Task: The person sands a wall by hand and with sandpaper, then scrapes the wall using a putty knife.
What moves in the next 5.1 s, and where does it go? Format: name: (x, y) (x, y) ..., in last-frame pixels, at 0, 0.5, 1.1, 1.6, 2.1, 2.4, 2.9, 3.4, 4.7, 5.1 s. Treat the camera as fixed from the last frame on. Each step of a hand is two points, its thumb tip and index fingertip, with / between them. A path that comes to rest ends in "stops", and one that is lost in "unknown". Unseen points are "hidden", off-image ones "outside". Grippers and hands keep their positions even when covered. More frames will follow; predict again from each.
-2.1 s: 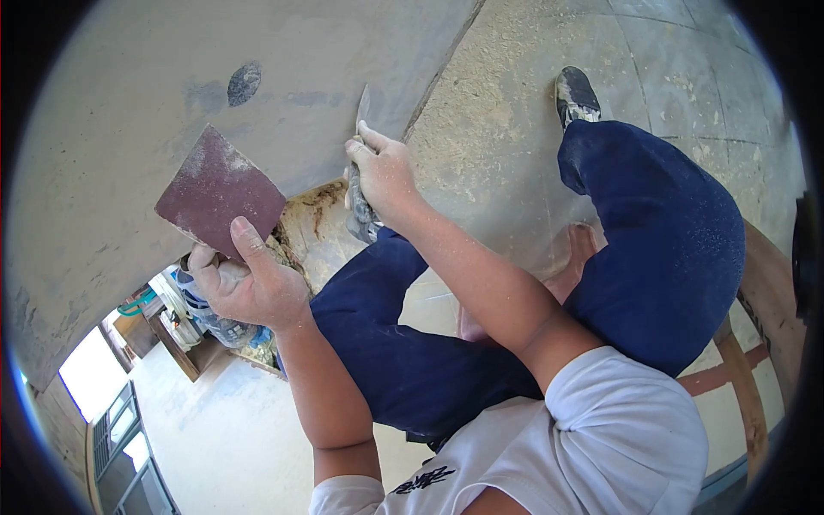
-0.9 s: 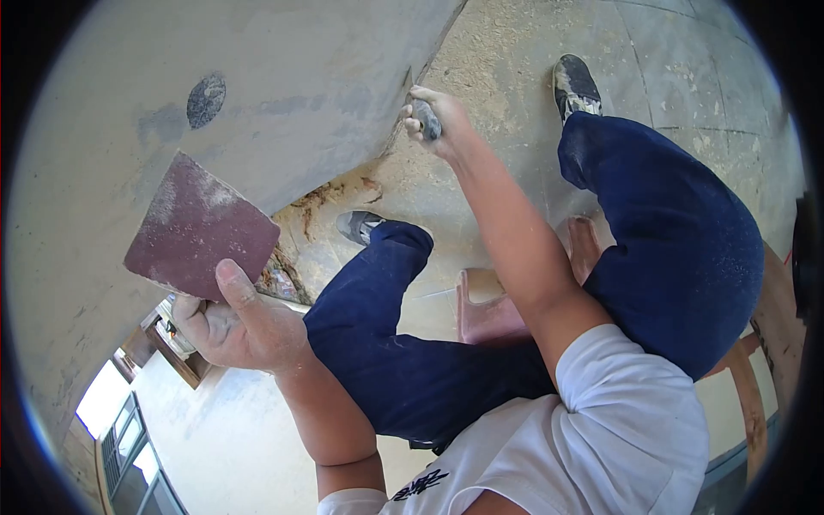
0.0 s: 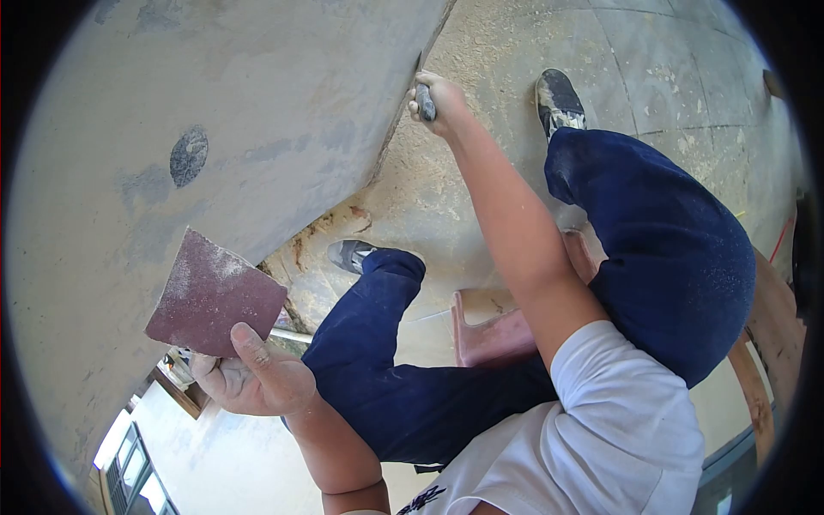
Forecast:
maroon sandpaper sheet: (214, 294) (233, 275) (258, 266) (305, 345) (254, 108) (220, 101) (237, 89) (272, 83) outside (183, 48)
putty knife with dark handle: (422, 93) (438, 71) (463, 130) (483, 162) stops
left hand: (236, 330)/(219, 329) (250, 315)/(234, 317) (267, 301)/(259, 299) (301, 372)/(286, 350) (247, 403)/(229, 381) (253, 391)/(237, 370) (328, 360)/(298, 331) (292, 334)/(266, 307) (279, 287)/(266, 265) (290, 315)/(272, 290)
right hand: (417, 77)/(414, 82) (435, 52)/(433, 59) (454, 145)/(464, 121) (306, 349)/(295, 324) (223, 134)/(280, 77) (182, 164)/(247, 50) (210, 157)/(263, 42) (226, 173)/(269, 69) (239, 54)/outside (160, 140)/(176, 22)

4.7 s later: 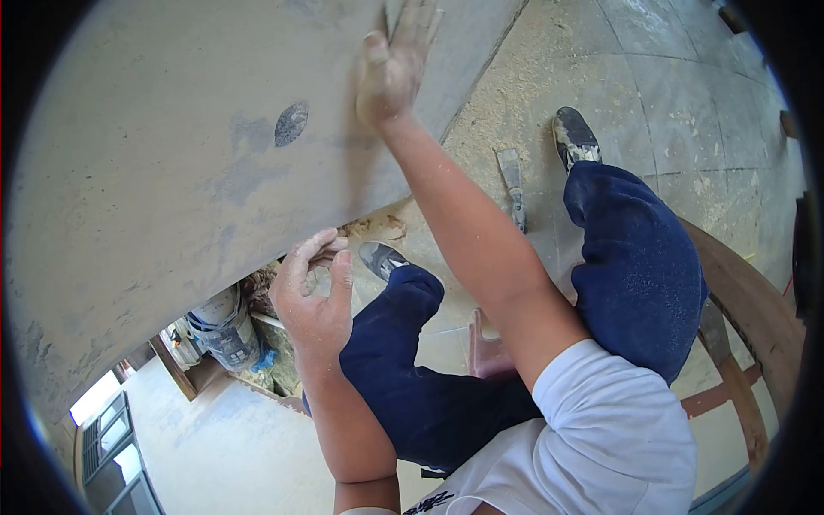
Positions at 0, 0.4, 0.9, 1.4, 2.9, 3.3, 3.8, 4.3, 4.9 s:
maroon sandpaper sheet: (402, 13) (311, 34) (393, 16) outside outside outside outside outside (464, 71)
left hand: (341, 251)/(331, 232) (348, 274)/(337, 250) (359, 253)/(350, 230) (371, 237)/(362, 218) (447, 294)/(435, 262) (451, 285)/(435, 247) (458, 271)/(439, 236) (455, 246)/(437, 215) (462, 261)/(444, 232)
right hand: (347, 54)/outside (275, 101)/(306, 12) (383, 25)/outside outside outside unknown

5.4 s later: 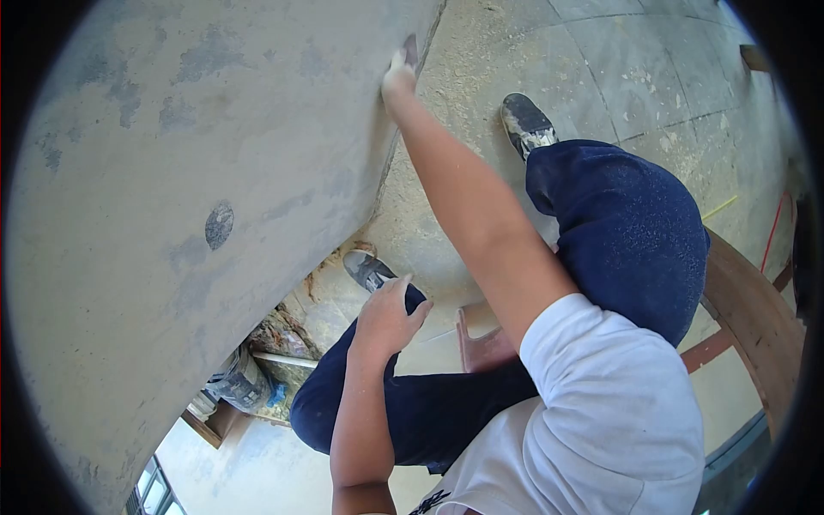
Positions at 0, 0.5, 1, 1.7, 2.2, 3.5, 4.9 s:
maroon sandpaper sheet: (411, 51) (415, 5) outside (437, 12) (430, 7) outside hidden
left hand: (428, 303)/(406, 276) (422, 313)/(405, 287) (428, 293)/(411, 264) (439, 270)/(420, 243) (433, 256)/(413, 232) (422, 271)/(400, 242) (428, 315)/(398, 274)
right hand: (397, 52)/(405, 53) (400, 1)/(400, 4) outside (426, 13)/(428, 16) (422, 11)/(425, 13) outside unknown

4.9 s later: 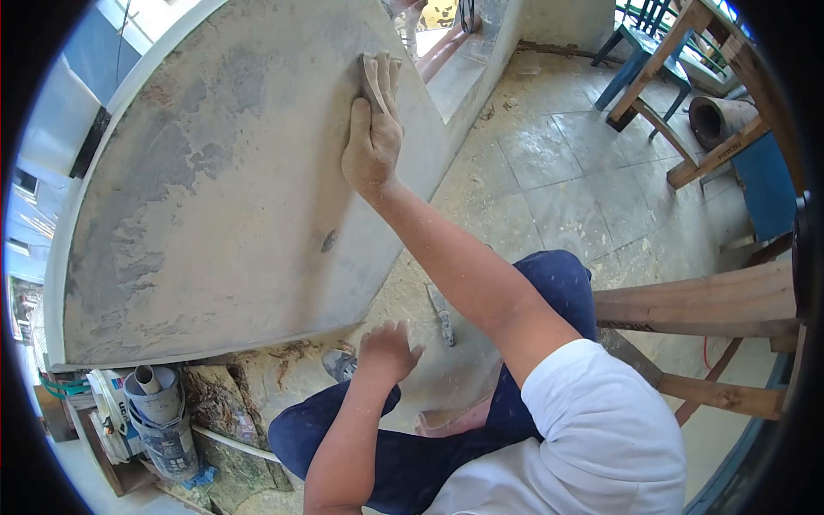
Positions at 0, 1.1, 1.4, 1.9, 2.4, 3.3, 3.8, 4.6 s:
maroon sandpaper sheet: (371, 82) outside (428, 94) (336, 29) (357, 82) (389, 319) (381, 328) (391, 342)
putty knife with dark handle: (442, 313) (442, 313) (442, 313) hidden hidden (444, 308) (438, 290) (426, 148)
left hand: (425, 351)/(405, 326) (412, 345)/(388, 318) (397, 355)/(374, 329) (429, 351)/(407, 322) (427, 338)/(406, 312) (389, 323)/(376, 308) (379, 334)/(367, 316) (383, 340)/(375, 313)
right hand: (365, 95)/(375, 61) (291, 1)/outside (412, 90)/(407, 85) (388, 80)/(384, 66) (353, 116)/(353, 81) (431, 314)/(443, 313) (433, 301)/(439, 302) (418, 142)/(418, 125)

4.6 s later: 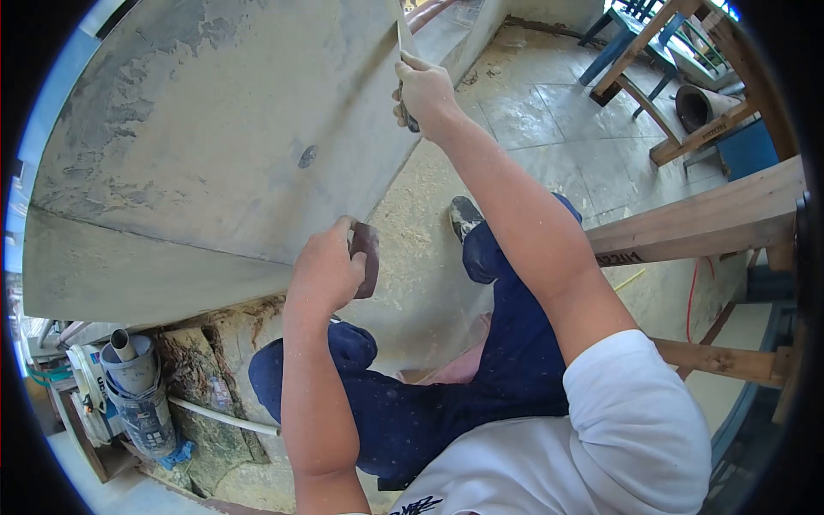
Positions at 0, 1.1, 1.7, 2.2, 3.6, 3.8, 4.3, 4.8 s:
maroon sandpaper sheet: (364, 259) (392, 255) (373, 266) (386, 267) (392, 267) stops
putty knife with dark handle: (407, 64) (436, 56) (414, 81) (415, 83) (420, 81) stops
left hand: (356, 255)/(349, 228) (390, 255)/(384, 233) (370, 266)/(362, 244) (382, 268)/(373, 244) (387, 268)/(379, 244) stops
right hand: (399, 63)/(400, 54) (409, 57)/(406, 52) (394, 59)/(397, 52) (398, 55)/(398, 49) (406, 53)/(402, 50) stops

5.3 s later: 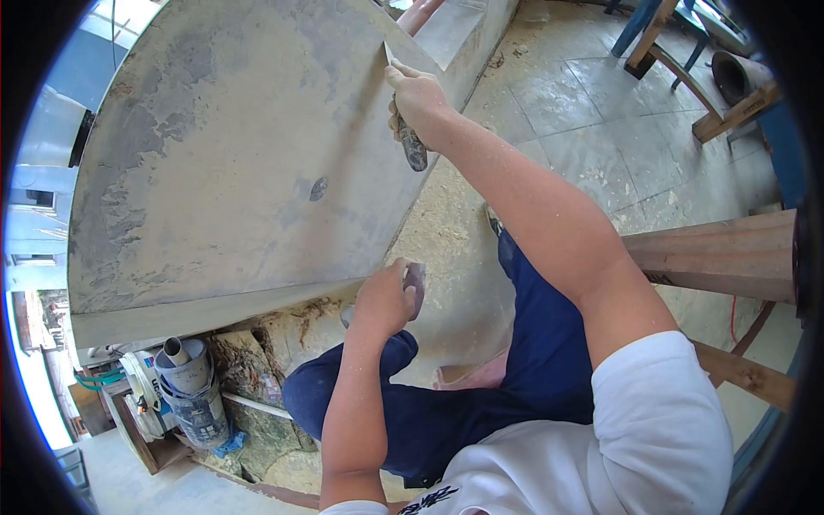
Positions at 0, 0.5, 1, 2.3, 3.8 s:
putty knife with dark handle: (403, 106) (409, 99) (414, 87) (398, 97) (397, 83)
left hand: (408, 291)/(401, 266) (407, 295)/(399, 270) (410, 295)/(404, 273) (413, 300)/(406, 277) (420, 308)/(416, 284)
right hand: (388, 70)/(390, 63) (387, 65)/(391, 55) (394, 53)/(398, 46) (382, 52)/(388, 42) (374, 53)/(379, 44)

